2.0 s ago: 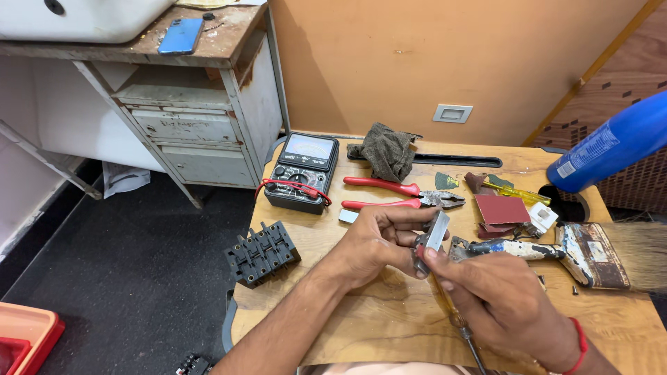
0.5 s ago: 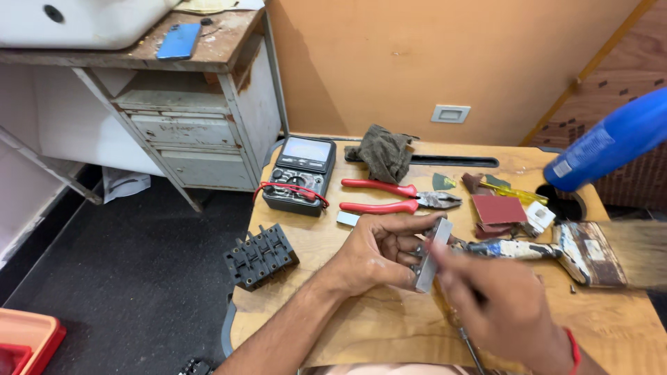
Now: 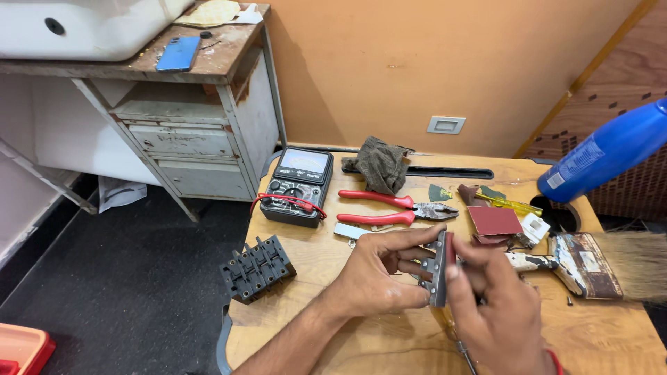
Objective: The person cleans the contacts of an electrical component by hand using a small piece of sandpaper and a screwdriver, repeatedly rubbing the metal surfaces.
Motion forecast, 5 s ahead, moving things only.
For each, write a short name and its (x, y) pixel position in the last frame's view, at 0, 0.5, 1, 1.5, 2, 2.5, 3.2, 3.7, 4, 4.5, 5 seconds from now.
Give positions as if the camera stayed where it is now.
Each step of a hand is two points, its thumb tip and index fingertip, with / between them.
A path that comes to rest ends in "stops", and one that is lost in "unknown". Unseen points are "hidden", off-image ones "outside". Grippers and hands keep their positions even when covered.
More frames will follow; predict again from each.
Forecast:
small metal and black electrical component: (437, 268) (440, 266) (445, 274) (432, 250) (443, 274) (432, 262) (431, 282) (431, 252) (431, 250) (421, 280) (421, 274)
small folded piece of red sandpaper: (450, 248) (453, 238) (458, 223) (428, 279) (456, 222) (432, 264) (445, 247) (464, 241) (433, 259) (420, 268) (422, 264)
left hand: (430, 294)/(442, 227) (431, 293)/(445, 227) (436, 300)/(448, 234) (427, 279)/(434, 217) (431, 300)/(447, 234) (427, 289)/(440, 221) (420, 303)/(441, 236) (418, 281)/(440, 231) (416, 276)/(436, 227) (423, 297)/(441, 258) (420, 289)/(438, 253)
right hand: (452, 269)/(459, 245) (455, 260)/(461, 235) (465, 242)/(469, 222) (436, 299)/(435, 273) (462, 242)/(465, 218) (445, 283)/(439, 256) (454, 262)/(445, 236) (484, 265)/(473, 232) (454, 289)/(453, 258) (442, 294)/(430, 266) (439, 290)/(435, 263)

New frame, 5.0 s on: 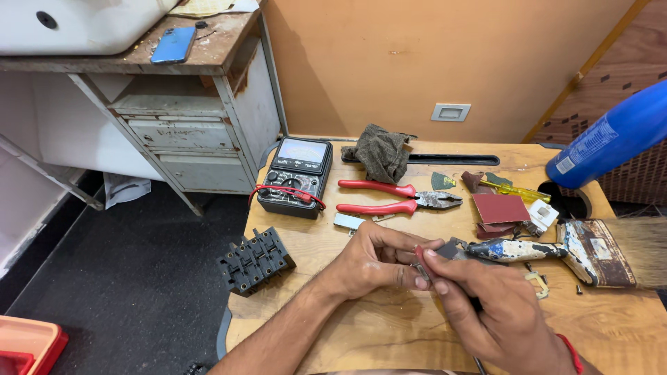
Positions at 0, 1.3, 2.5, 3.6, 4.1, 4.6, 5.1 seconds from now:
small metal and black electrical component: (421, 267) (414, 247) (408, 249) (403, 244) (402, 244) (421, 259) (410, 252)
small folded piece of red sandpaper: (422, 257) (438, 243) (431, 241) (434, 241) (433, 237) (430, 225) (443, 261)
left hand: (420, 282)/(439, 245) (425, 252)/(427, 240) (428, 253)/(426, 247) (424, 241)/(423, 241) (424, 242)/(425, 244) (438, 270)/(437, 260) (421, 261)/(426, 248)
right hand: (440, 283)/(435, 256) (466, 262)/(456, 235) (448, 261)/(445, 235) (454, 264)/(452, 239) (451, 259)/(446, 235) (452, 244)/(439, 222) (470, 281)/(462, 253)

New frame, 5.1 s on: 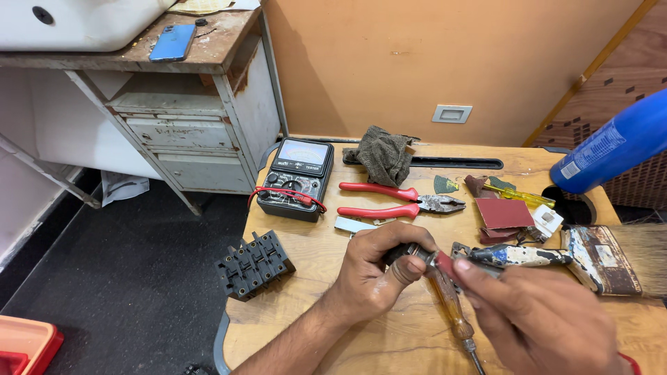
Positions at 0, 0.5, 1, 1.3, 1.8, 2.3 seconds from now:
small folded piece of red sandpaper: (446, 265) (430, 255) (431, 246) (434, 250) (441, 259) (438, 240)
left hand: (424, 265)/(429, 251) (433, 267)/(434, 255) (424, 253)/(432, 250) (435, 262)/(427, 245) (441, 278)/(430, 239) (440, 269)/(416, 244)
right hand: (474, 284)/(466, 256) (458, 275)/(450, 247) (460, 266)/(449, 239) (467, 273)/(455, 243) (481, 289)/(458, 252) (458, 266)/(458, 243)

